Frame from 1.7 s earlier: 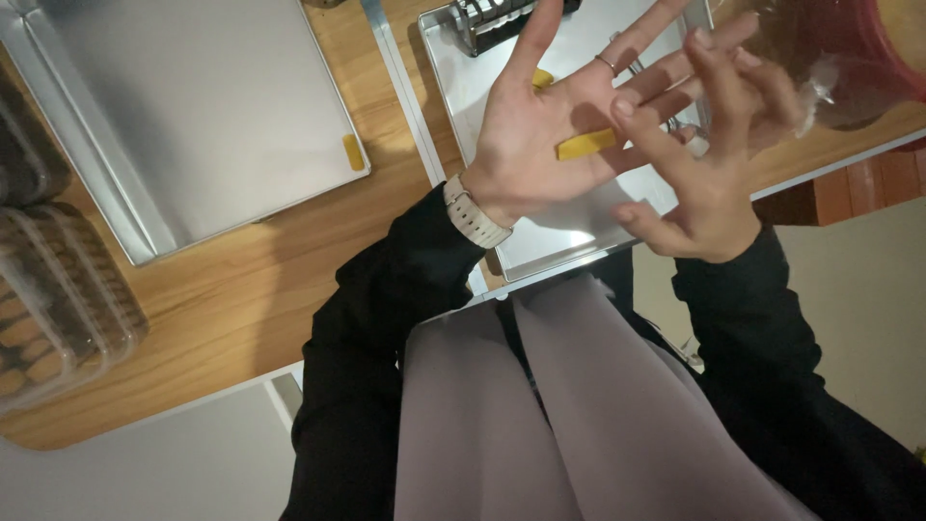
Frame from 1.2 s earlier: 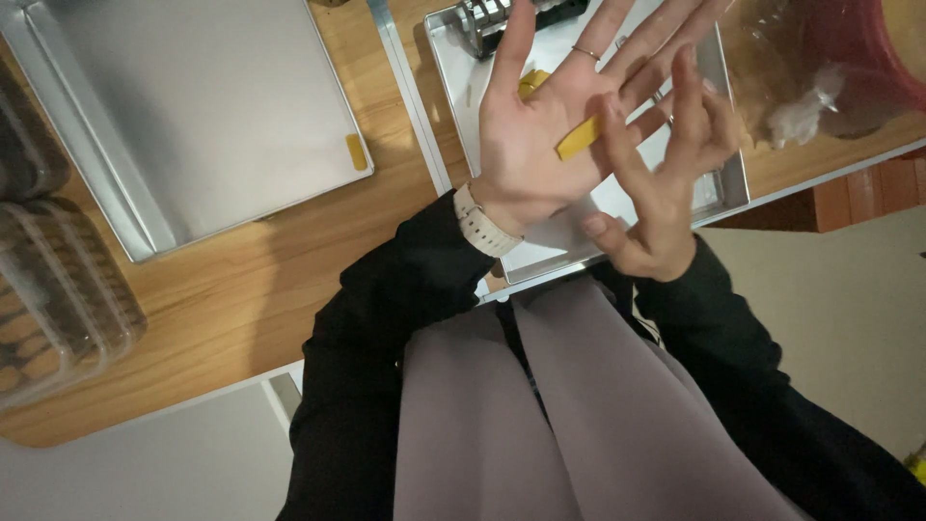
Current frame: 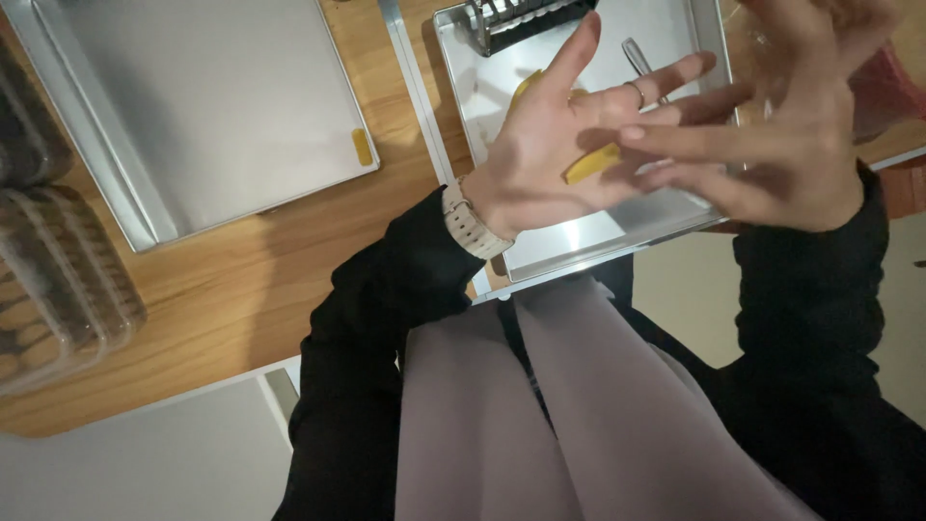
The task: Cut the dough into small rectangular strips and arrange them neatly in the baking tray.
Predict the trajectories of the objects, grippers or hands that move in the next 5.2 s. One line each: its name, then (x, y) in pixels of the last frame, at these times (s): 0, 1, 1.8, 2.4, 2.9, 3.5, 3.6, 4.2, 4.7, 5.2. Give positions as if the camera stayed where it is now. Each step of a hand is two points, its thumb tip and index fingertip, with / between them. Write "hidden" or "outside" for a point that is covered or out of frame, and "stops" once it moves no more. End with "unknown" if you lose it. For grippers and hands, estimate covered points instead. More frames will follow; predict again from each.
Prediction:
small yellow dough strip: (592, 164) (601, 147) (570, 141) (563, 137) (569, 133) (628, 176) (632, 177) (617, 143) (612, 159) (613, 161)
left hand: (596, 15)/(714, 62) (593, 17)/(705, 51) outside (476, 9)/outside outside (634, 24)/(743, 72) (637, 23)/(746, 70) outside/(709, 10) (631, 8)/(736, 54) (637, 17)/(732, 52)
right hand: (648, 160)/(642, 122) (639, 241)/(573, 159) (602, 181)/(600, 103) (574, 125)/(580, 106) (611, 176)/(604, 90) (662, 200)/(647, 148) (674, 182)/(660, 146) (643, 175)/(641, 93) (676, 183)/(607, 144) (712, 160)/(612, 130)

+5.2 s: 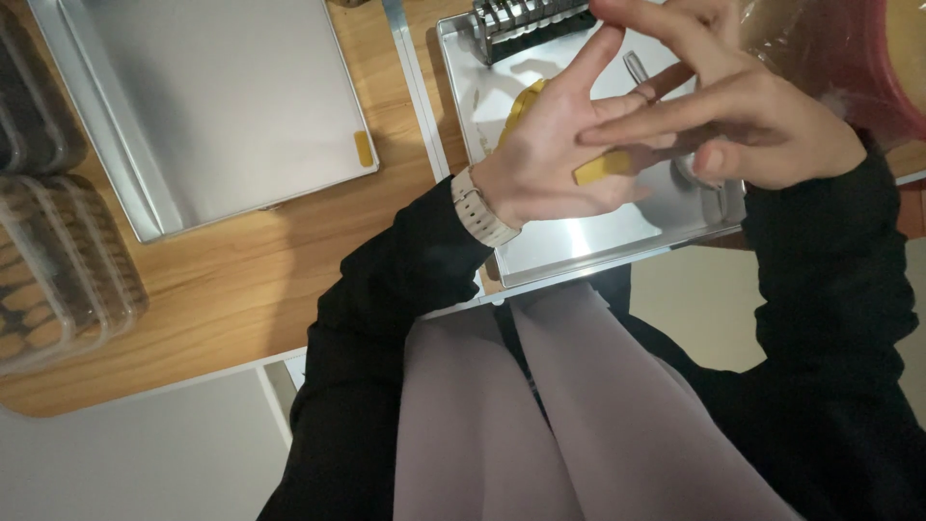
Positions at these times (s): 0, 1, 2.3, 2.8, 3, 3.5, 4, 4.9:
small yellow dough strip: (602, 168) (586, 142) (402, 145) (333, 132) (309, 129) (319, 169) (330, 164) (337, 156)
left hand: (626, 27)/(721, 65) outside (450, 113)/(379, 58) (337, 70)/(297, 66) (200, 105)/(219, 136) (318, 127)/(288, 115) (330, 134)/(303, 117) (352, 161)/(344, 161)
right hand: (691, 170)/(599, 137) (654, 208)/(634, 168) (415, 139)/(403, 96) unknown

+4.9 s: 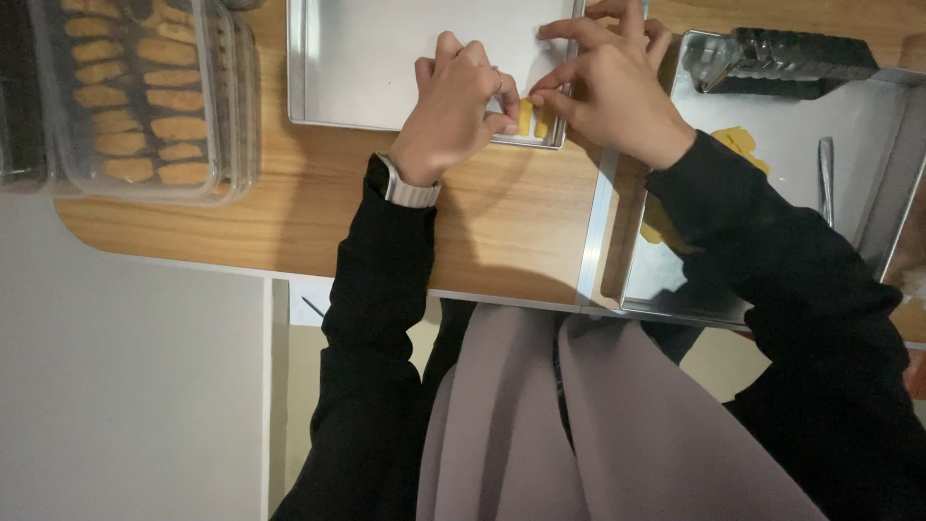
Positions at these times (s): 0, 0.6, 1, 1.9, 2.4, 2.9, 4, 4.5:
left hand: (519, 125)/(513, 122) (512, 113)/(511, 115) (511, 112)/(515, 114) (514, 107)/(520, 104) (476, 97)/(504, 92) (491, 118)/(519, 130) (818, 159)/(890, 144) (732, 190)/(753, 187)
right hand: (536, 95)/(535, 93) (558, 93)/(535, 92) (555, 93)/(528, 96) (570, 90)/(532, 92) (568, 103)/(542, 89) (547, 135)/(553, 100) (924, 223)/outside (832, 232)/(858, 220)

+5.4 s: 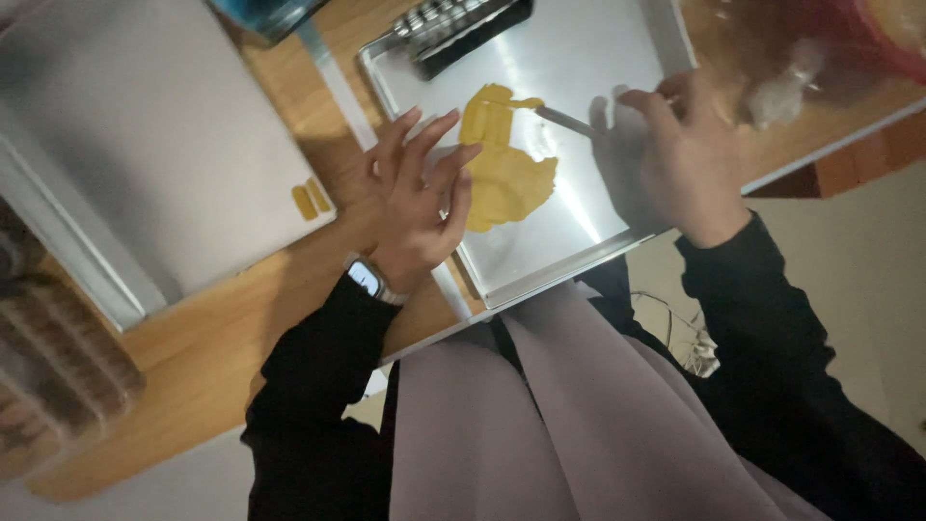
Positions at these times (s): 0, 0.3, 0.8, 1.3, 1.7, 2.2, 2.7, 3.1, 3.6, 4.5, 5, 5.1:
metal spoon: (590, 132) (592, 157) (605, 133) (578, 65) (589, 109) (604, 88) (623, 111) (624, 136) (636, 118) (598, 117) (588, 87) (597, 92)
left hand: (463, 170)/(478, 144) (458, 170)/(482, 151) (469, 177)/(487, 141) (441, 186)/(477, 135) (431, 193)/(474, 135) (434, 196)/(444, 117) (434, 199)/(445, 119) (537, 158)/(545, 137) (464, 145)/(492, 126) (451, 102)/(472, 84) (461, 95)/(475, 85) (461, 96)/(474, 87)
right hand: (644, 124)/(632, 92) (628, 127)/(627, 110) (618, 152)/(589, 118) (612, 32)/(566, 54) (616, 89)/(585, 105) (619, 80)/(585, 80) (661, 107)/(593, 108) (612, 112)/(561, 139) (664, 104)/(610, 114) (615, 119)/(564, 109) (594, 89)/(565, 85) (599, 95)/(572, 89)

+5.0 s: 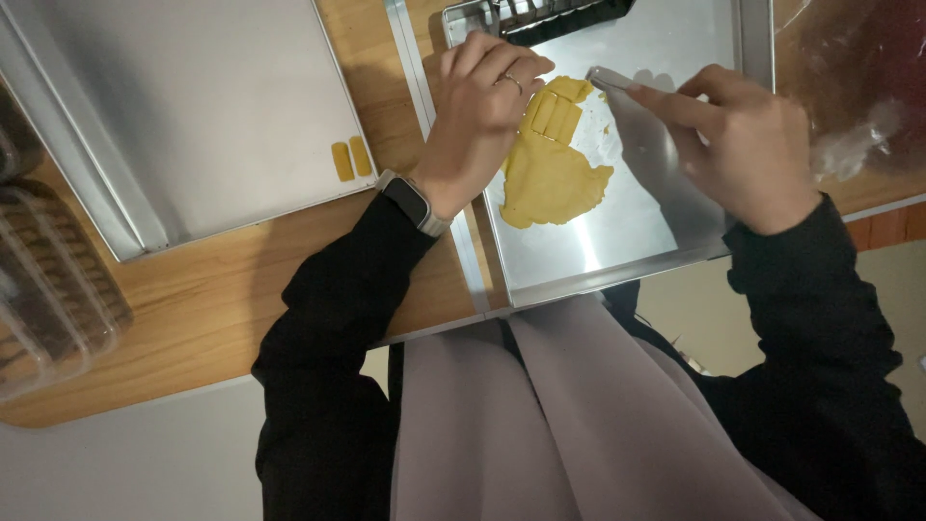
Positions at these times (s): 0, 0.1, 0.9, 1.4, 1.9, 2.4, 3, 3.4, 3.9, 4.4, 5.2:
metal spoon: (657, 98) (665, 105) (660, 97) (659, 111) (656, 107) (651, 91) (650, 87) (647, 80) (631, 62) stops
left hand: (538, 79)/(554, 71) (537, 80)/(552, 74) (513, 85)/(551, 71) (521, 85)/(569, 84) (559, 100)/(573, 101) (569, 100)/(563, 73) (570, 102)/(565, 71) (558, 101)/(577, 99) (523, 88)/(579, 94) (521, 87)/(577, 100) (559, 97)/(576, 88)
right hand: (671, 102)/(642, 92) (674, 109)/(649, 97) (688, 92)/(639, 81) (666, 104)/(653, 97) (669, 96)/(637, 92) (665, 79)/(630, 76) (659, 78)/(635, 70) (666, 67)/(644, 64) (648, 54)/(621, 56) (646, 57)/(619, 60) (657, 65)/(628, 56)

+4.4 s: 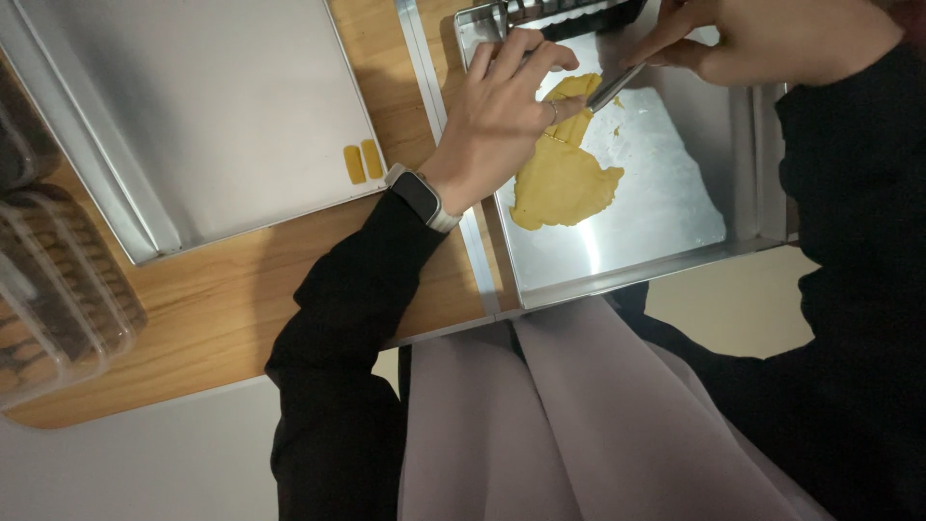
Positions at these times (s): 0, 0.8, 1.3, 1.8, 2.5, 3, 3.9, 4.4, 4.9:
metal spoon: (639, 67) (642, 68) (646, 75) (646, 89) (648, 89) (646, 95) (642, 103) (640, 107) (645, 111)
left hand: (530, 91)/(586, 103) (568, 101)/(585, 92) (547, 96)/(592, 100) (577, 101)/(570, 69) (538, 95)/(591, 105) (551, 95)/(592, 105) (575, 108)/(573, 69) (558, 101)/(588, 104) (573, 105)/(572, 72)
right hand: (655, 60)/(628, 63) (666, 67)/(637, 59) (670, 71)/(641, 67) (655, 89)/(641, 80) (660, 82)/(651, 82) (663, 87)/(639, 93) (657, 96)/(631, 104) (647, 111)/(629, 105) (651, 113)/(633, 110)

